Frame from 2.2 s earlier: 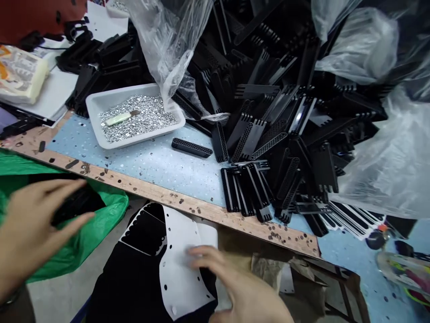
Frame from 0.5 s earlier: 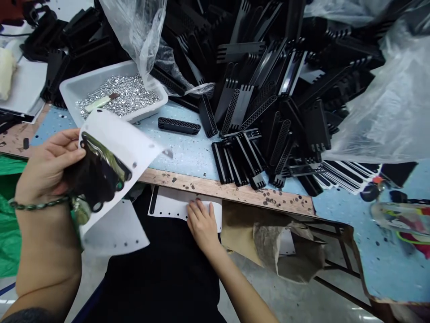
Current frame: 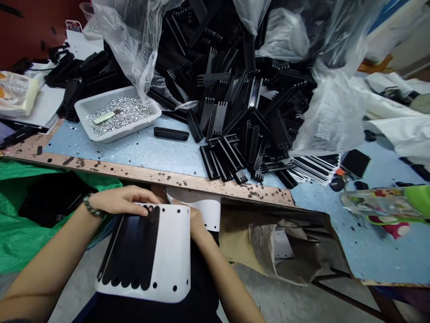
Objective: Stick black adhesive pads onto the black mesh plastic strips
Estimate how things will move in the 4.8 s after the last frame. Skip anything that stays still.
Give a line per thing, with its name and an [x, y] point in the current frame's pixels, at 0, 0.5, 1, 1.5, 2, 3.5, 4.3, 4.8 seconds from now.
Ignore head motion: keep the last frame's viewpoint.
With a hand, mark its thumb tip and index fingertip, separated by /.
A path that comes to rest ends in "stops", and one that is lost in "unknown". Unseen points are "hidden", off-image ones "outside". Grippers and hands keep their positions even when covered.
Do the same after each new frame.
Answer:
white backing sheet: [202, 214] [206, 219] [196, 224] [179, 220] stops
sheet of black adhesive pads: [144, 251] [139, 225] stops
black adhesive pad: hidden [185, 219] [167, 232] [192, 222] [175, 183] [164, 163] stops
black mesh plastic strip: [171, 134] [171, 134] [171, 134] [171, 134] [171, 134] [166, 167] stops
left hand: [150, 212]/[163, 207] [183, 194]/[193, 199] [173, 214]/[176, 219] [151, 196]/[151, 200] [171, 181]/[169, 184] [160, 164]/[165, 161] [162, 161]/[163, 164] [161, 166]/[165, 164]
right hand: [180, 209]/[173, 202] [203, 239]/[189, 228] [175, 214]/[174, 210] [216, 213]/[220, 213] [190, 182]/[195, 169] [173, 167]/[170, 159] stops

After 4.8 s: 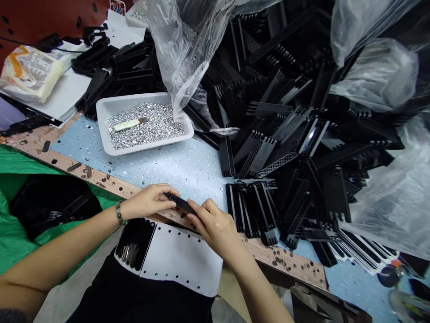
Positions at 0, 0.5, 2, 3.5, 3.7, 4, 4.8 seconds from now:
white backing sheet: [183, 259] [183, 259] [183, 259] outside outside outside hidden
sheet of black adhesive pads: [135, 244] [135, 244] [135, 244] [135, 244] [135, 244] [166, 255] [179, 261]
black adhesive pad: [180, 204] [185, 205] [190, 207] hidden hidden hidden hidden
black mesh plastic strip: [180, 205] [185, 207] [190, 210] hidden hidden hidden hidden
left hand: [177, 205]/[182, 200] [176, 203]/[182, 200] [179, 204]/[178, 203] [179, 284]/[206, 278] [180, 277]/[209, 273] [197, 306]/[219, 299] [194, 210]/[201, 195]
right hand: [192, 214]/[188, 200] [197, 216]/[192, 200] [205, 214]/[206, 210] outside [308, 315]/[317, 317] [315, 306]/[316, 295] [226, 223]/[215, 210]

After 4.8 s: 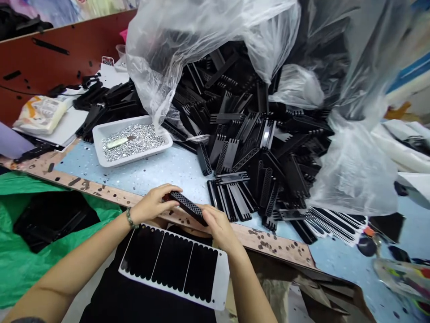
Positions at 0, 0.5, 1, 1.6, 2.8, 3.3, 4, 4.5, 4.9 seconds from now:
black mesh plastic strip: hidden [201, 196] [195, 195] [189, 187] [194, 200] stops
black mesh plastic strip: hidden hidden [201, 182] [201, 182] [201, 181] [194, 189] [200, 197] [199, 196] [202, 199]
black mesh plastic strip: hidden hidden hidden hidden hidden hidden [215, 178] [204, 184] [207, 185]
left hand: [176, 201]/[181, 188] [179, 207]/[183, 190] [187, 183]/[187, 182] [177, 180]/[177, 176] [181, 216]/[186, 180] [181, 186]/[186, 167] [190, 187]/[190, 189] [187, 187]/[188, 182] [187, 187]/[189, 188]
right hand: [203, 208]/[196, 201] [210, 199]/[205, 195] [203, 197]/[195, 193] [207, 185]/[200, 181] [205, 184]/[198, 180] [195, 180]/[187, 181] [223, 184]/[218, 175] [210, 183]/[204, 185] [212, 186]/[209, 182]

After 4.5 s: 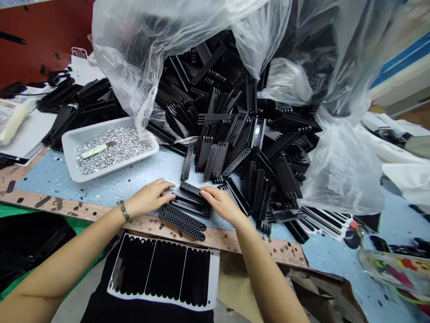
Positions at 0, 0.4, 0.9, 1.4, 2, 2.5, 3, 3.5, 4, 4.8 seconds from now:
black mesh plastic strip: [182, 226] [182, 226] [182, 226] [182, 226] [182, 226] [184, 226] [169, 216] stops
black mesh plastic strip: [184, 218] [184, 218] [184, 218] [184, 218] [184, 218] [187, 218] [169, 208] stops
black mesh plastic strip: [189, 207] [193, 211] [188, 211] [191, 211] [191, 211] [190, 211] [171, 201] stops
black mesh plastic strip: [195, 193] [199, 194] [194, 202] [193, 202] [193, 202] [194, 203] [173, 193] [170, 194] stops
black mesh plastic strip: [187, 162] [187, 162] [187, 162] [197, 169] [194, 191] [196, 192] [174, 185] stops
left hand: [176, 198]/[177, 191] [177, 198]/[179, 198] [181, 195]/[187, 193] [175, 181]/[181, 173] [177, 199]/[182, 170] [177, 233]/[191, 184] [164, 217]/[170, 180] [158, 198]/[161, 168] [125, 150]/[125, 152] [149, 185]/[160, 181]
right hand: [201, 191]/[195, 192] [204, 194]/[200, 189] [195, 191]/[196, 196] [201, 182]/[201, 169] [212, 173]/[218, 161] [200, 221]/[217, 196] [181, 200]/[186, 180] [186, 177]/[179, 175] [180, 174]/[177, 177] [195, 194]/[187, 191]

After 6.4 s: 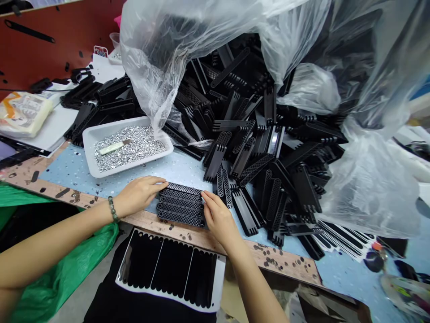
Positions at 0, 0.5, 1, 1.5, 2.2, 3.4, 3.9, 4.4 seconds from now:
small pale green knife: [114, 146] [114, 146] [114, 146] [114, 146] [114, 146] hidden [114, 143] [87, 130]
left hand: [157, 189]/[169, 185] [166, 183]/[167, 185] [162, 187]/[169, 184] [168, 183]/[169, 186] [163, 187]/[170, 183] [137, 146]/[141, 147] [107, 147]/[111, 146] [86, 129]/[93, 129]
right hand: [206, 204]/[198, 192] [205, 199]/[199, 192] [204, 201]/[198, 192] [203, 201]/[198, 192] [175, 194]/[169, 183] [147, 144]/[144, 146] [151, 145]/[147, 144] [153, 145]/[149, 145]

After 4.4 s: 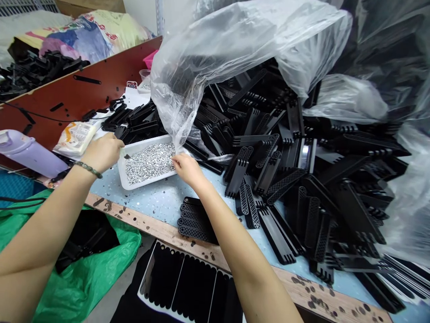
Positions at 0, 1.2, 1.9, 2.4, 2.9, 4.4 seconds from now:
left hand: [121, 150]/[126, 149] [196, 210]/[199, 212] [188, 222]/[194, 211] [183, 224]/[187, 209] [186, 227]/[186, 208] [175, 220]/[185, 211]
right hand: [174, 162]/[171, 162] [204, 209]/[199, 208] [227, 227]/[214, 215] [232, 232]/[220, 215] [227, 231]/[220, 214] [224, 228]/[219, 215]

